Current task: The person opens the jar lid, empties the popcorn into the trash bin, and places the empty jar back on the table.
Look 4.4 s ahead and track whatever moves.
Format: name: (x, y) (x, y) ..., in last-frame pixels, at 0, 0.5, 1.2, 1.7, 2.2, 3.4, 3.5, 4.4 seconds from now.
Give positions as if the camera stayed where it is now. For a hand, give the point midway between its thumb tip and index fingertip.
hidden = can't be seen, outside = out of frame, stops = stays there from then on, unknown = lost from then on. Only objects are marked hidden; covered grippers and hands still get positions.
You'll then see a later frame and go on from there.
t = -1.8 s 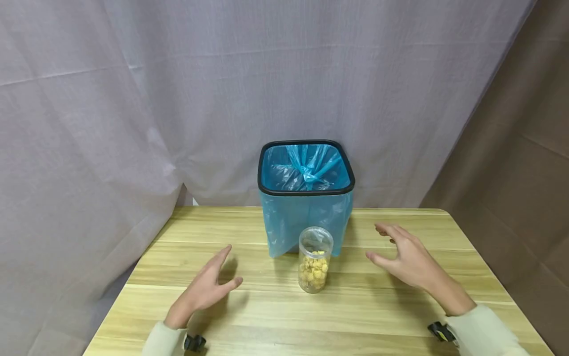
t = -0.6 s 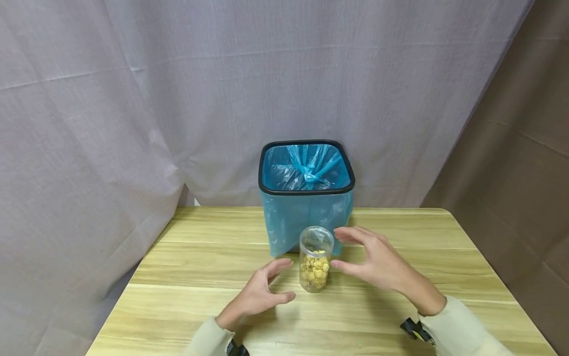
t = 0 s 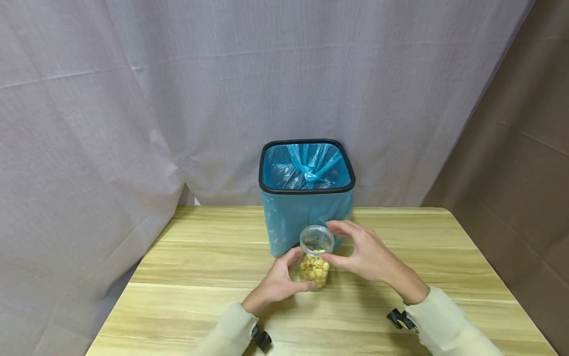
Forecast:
clear plastic jar: (315, 261) (315, 260) (309, 267) (305, 272) (304, 276) (302, 280) (301, 280) (297, 275)
clear round jar lid: (317, 238) (317, 240) (322, 255) (323, 260) (323, 266) (321, 274) (319, 274) (315, 265)
yellow popcorn: (314, 269) (312, 268) (301, 276) (296, 280) (294, 283) (291, 285) (290, 285) (287, 280)
left hand: (322, 263) (329, 260) (320, 273) (315, 279) (314, 283) (311, 291) (311, 290) (305, 282)
right hand: (333, 240) (327, 240) (329, 255) (327, 264) (327, 271) (325, 275) (326, 274) (321, 265)

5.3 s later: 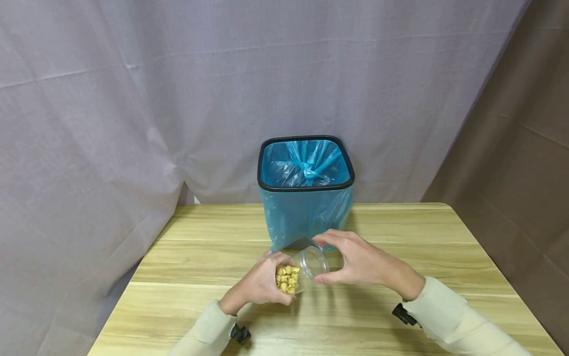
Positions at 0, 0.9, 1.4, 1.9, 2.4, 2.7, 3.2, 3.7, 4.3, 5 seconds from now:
clear plastic jar: (296, 273) (296, 274) (296, 274) (296, 274) (296, 274) (296, 275) (297, 276) (297, 276) (293, 275) (270, 274)
clear round jar lid: (314, 263) (315, 266) (316, 267) (316, 265) (317, 267) (315, 267) (317, 267) (318, 268) (324, 265) (350, 265)
yellow popcorn: (287, 279) (287, 279) (288, 280) (287, 280) (287, 280) (288, 281) (289, 282) (289, 282) (285, 281) (262, 281)
left hand: (305, 281) (305, 281) (305, 281) (305, 280) (305, 281) (304, 282) (306, 283) (306, 284) (303, 284) (282, 282)
right hand: (322, 258) (323, 264) (324, 266) (322, 262) (325, 265) (323, 261) (322, 265) (325, 267) (332, 262) (354, 263)

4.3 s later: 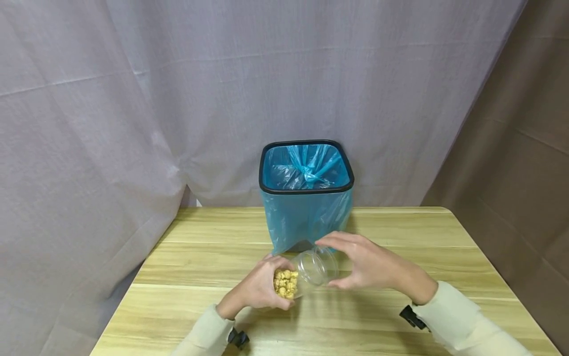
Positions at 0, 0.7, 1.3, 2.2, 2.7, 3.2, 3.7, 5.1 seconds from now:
clear plastic jar: (293, 277) (271, 276) (251, 274) (220, 245) (214, 214) (224, 179) (233, 161) hidden
clear round jar lid: (324, 265) (350, 266) (352, 284) stops
yellow popcorn: (285, 283) (263, 283) (244, 281) (213, 253) (207, 221) (215, 184) (225, 166) hidden
left hand: (304, 285) (282, 284) (263, 281) (234, 253) (226, 223) (228, 188) (237, 169) unknown
right hand: (332, 264) (354, 265) (357, 279) (359, 273) (375, 213) (365, 167) (347, 166) unknown

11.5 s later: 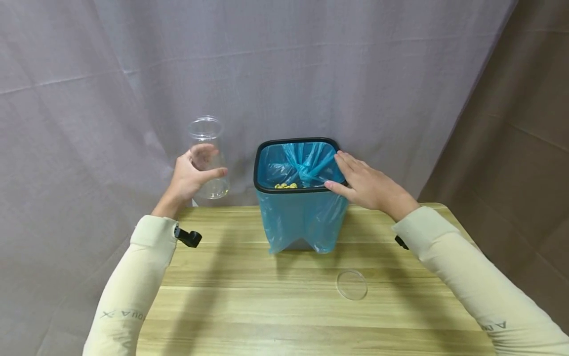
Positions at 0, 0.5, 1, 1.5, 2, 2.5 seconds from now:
clear plastic jar: hidden (210, 189) (226, 214) (239, 229) (242, 234) (241, 235)

